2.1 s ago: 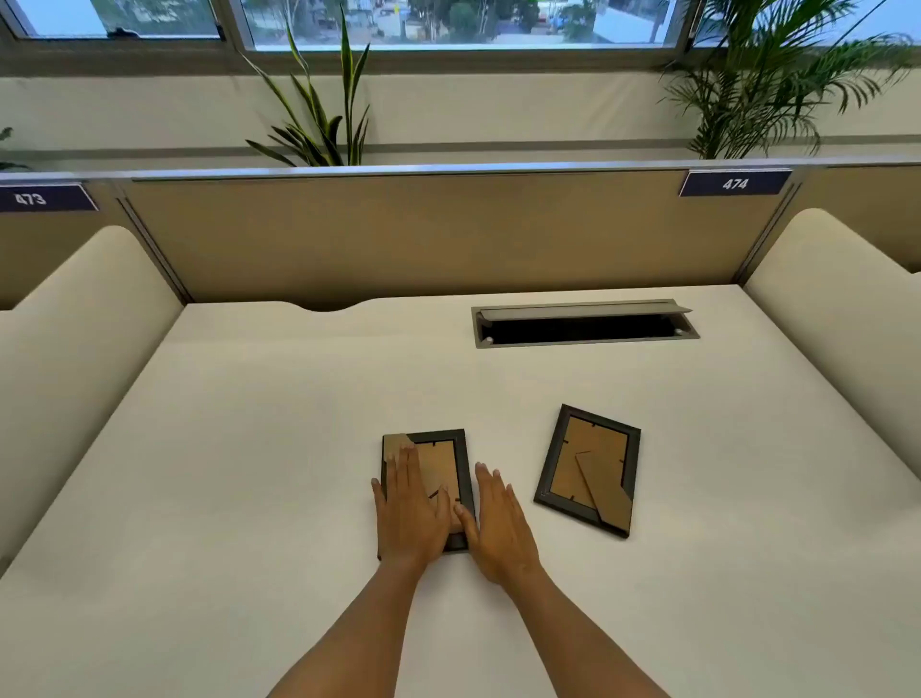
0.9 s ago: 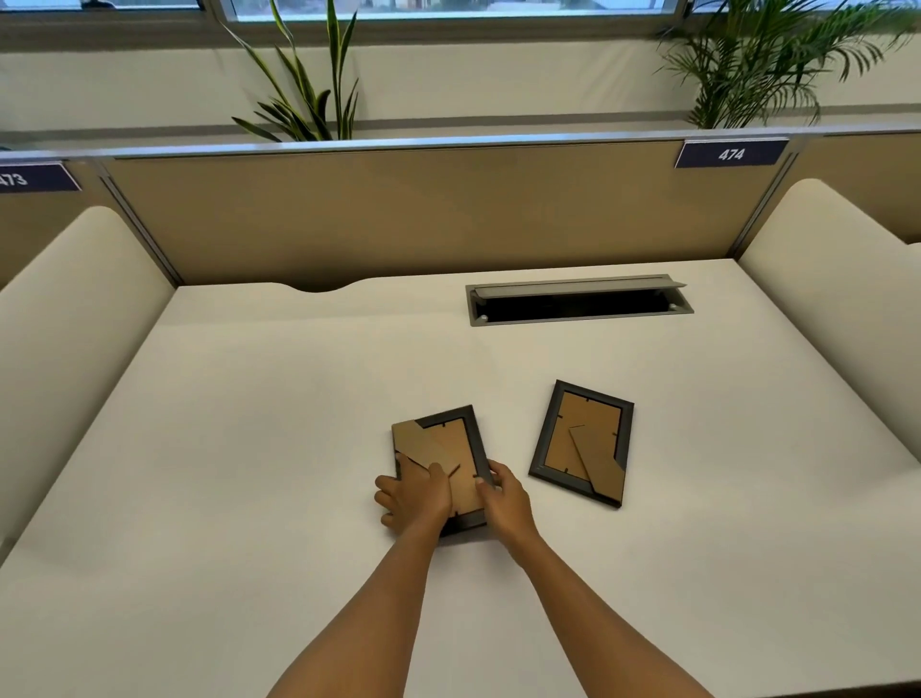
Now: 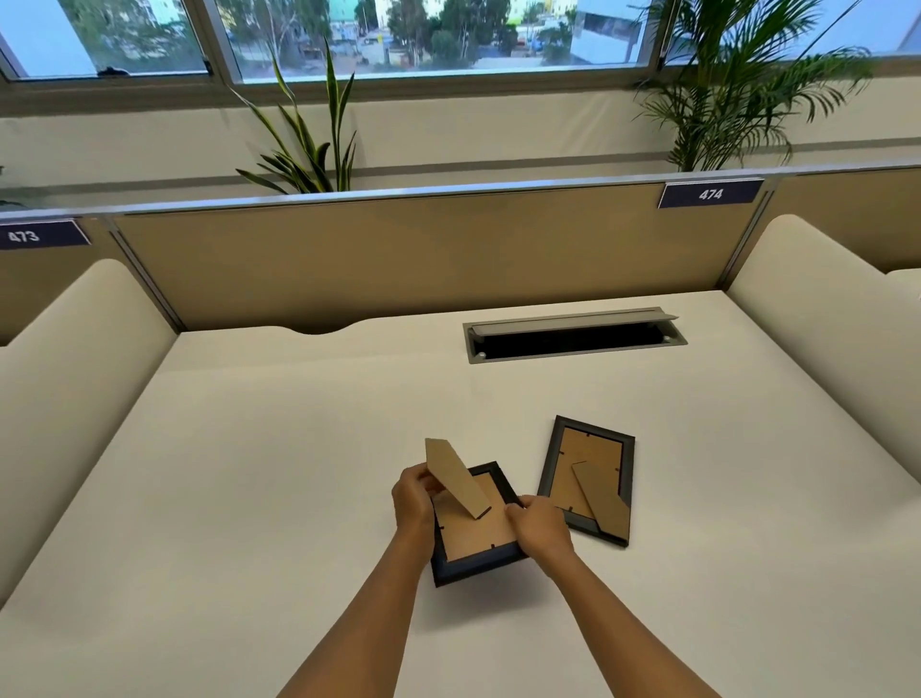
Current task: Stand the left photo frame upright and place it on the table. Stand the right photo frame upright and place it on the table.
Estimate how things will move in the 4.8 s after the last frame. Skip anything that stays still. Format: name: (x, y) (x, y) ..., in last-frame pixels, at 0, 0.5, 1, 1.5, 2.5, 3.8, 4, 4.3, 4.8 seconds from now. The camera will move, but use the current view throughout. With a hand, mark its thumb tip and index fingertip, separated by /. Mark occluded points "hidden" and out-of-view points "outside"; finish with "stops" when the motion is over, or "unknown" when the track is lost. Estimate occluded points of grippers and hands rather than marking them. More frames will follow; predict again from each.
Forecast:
black photo frame: (473, 522) (481, 511) (480, 485) (449, 460) (407, 430) (394, 425) stops
left hand: (421, 473)/(443, 467) (419, 519)/(427, 467) (440, 508)/(423, 454) (416, 476)/(401, 439) (390, 460)/(376, 427) (458, 482)/(440, 443) (498, 495)/(485, 460) (530, 509)/(516, 480) (543, 501)/(521, 488)
right hand: (514, 507)/(507, 521) (512, 494)/(513, 497) (514, 454)/(509, 474) (505, 515)/(508, 497) (469, 538)/(489, 484) (549, 500)/(558, 473) (574, 503)/(599, 477) (592, 501)/(603, 480) (574, 492)/(590, 471)

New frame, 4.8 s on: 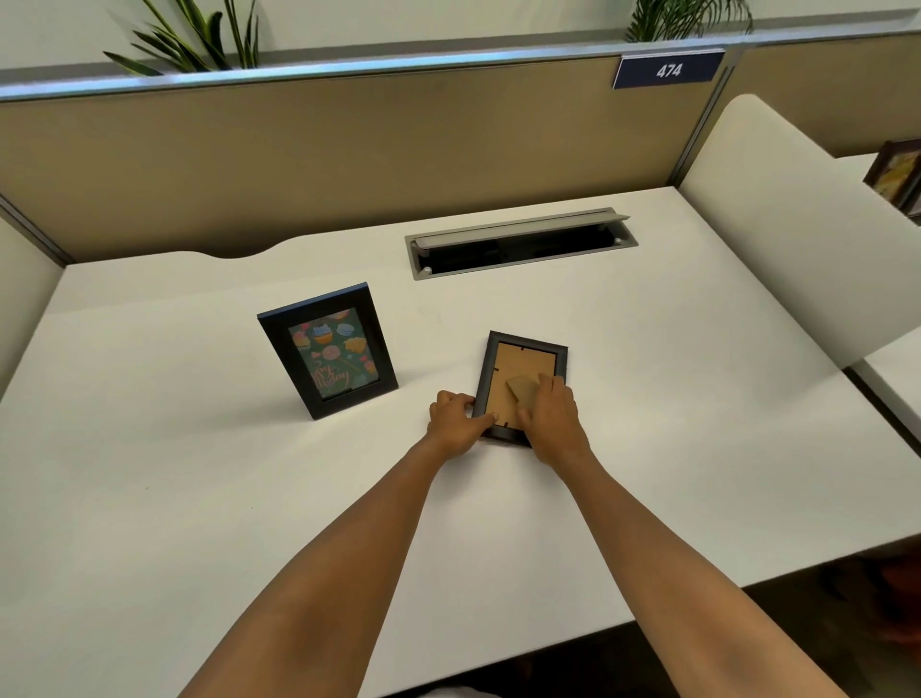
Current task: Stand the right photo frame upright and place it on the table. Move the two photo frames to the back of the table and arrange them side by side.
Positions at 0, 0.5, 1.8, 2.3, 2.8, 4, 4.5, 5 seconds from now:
reddish-brown photo frame: (521, 389) (504, 366) (500, 323) (481, 337) (468, 340) stops
left hand: (495, 414)/(473, 403) (502, 405)/(482, 381) (510, 395)/(486, 363) (495, 402)/(451, 366) (483, 407)/(428, 352) (443, 408)/(403, 370) (355, 406)/(294, 403) (317, 382)/(293, 372)
right hand: (526, 402)/(541, 380) (521, 387)/(532, 357) (492, 355)/(494, 351) (502, 356)/(502, 344) (496, 353)/(496, 333) (485, 398)/(524, 378) (448, 423)/(508, 395) (448, 427)/(507, 396)

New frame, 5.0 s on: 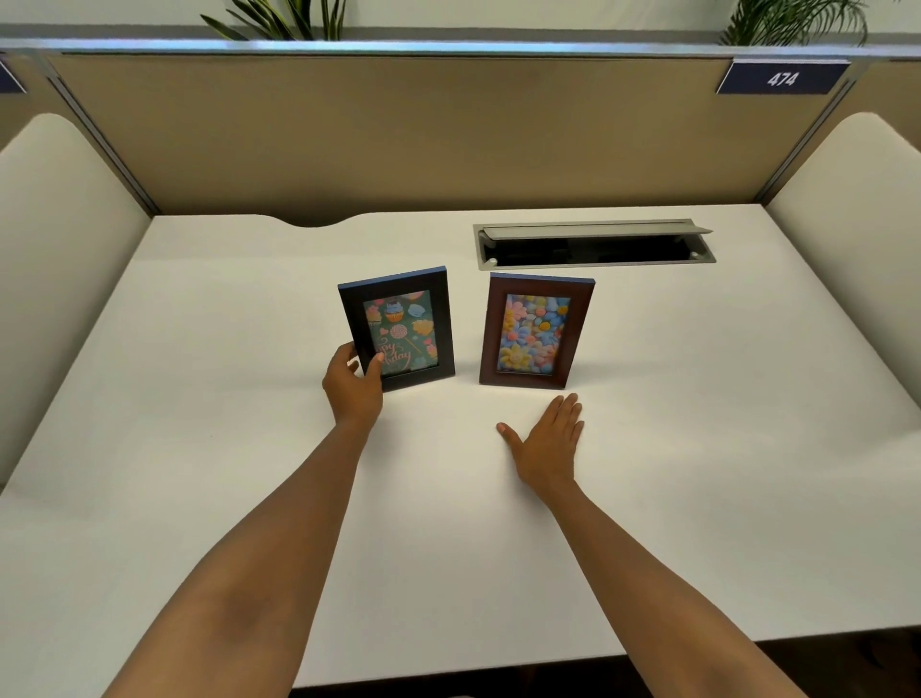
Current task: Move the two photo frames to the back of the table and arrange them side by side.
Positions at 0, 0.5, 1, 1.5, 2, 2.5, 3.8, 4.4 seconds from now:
black photo frame: (400, 331) (399, 327) (375, 299) (348, 253) (352, 244) (355, 239) stops
left hand: (380, 358)/(358, 345) (378, 363)/(363, 346) (353, 332)/(342, 319) (332, 286)/(318, 271) (332, 272)/(322, 253) (336, 268)/(328, 249) (499, 334)/(487, 327) (501, 354)/(488, 341)
right hand: (501, 421)/(564, 399) (501, 420)/(562, 399) (431, 435)/(451, 392) (423, 413)/(434, 371) (424, 413)/(435, 373) (423, 411)/(434, 372) (425, 413)/(439, 386) (431, 414)/(439, 376)

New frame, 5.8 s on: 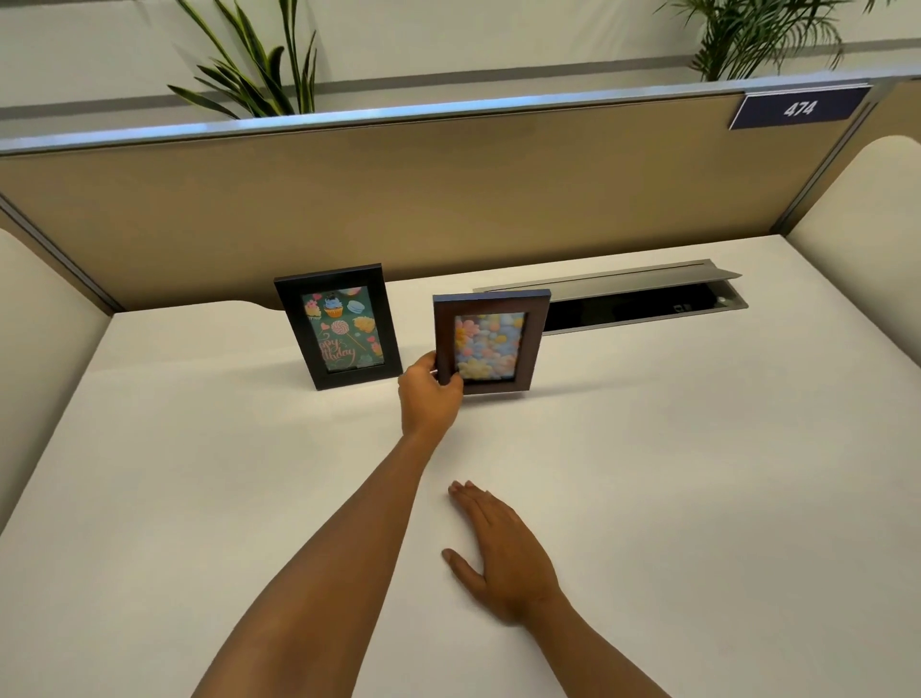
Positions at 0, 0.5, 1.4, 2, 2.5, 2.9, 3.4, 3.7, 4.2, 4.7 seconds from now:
reddish-brown photo frame: (489, 344) (476, 317) (457, 315) (445, 314) stops
left hand: (460, 374)/(449, 355) (453, 348)/(442, 337) (439, 346)/(422, 332) (427, 350)/(402, 333) (426, 351)/(403, 331) (474, 386)/(465, 360) (486, 405)/(460, 367) stops

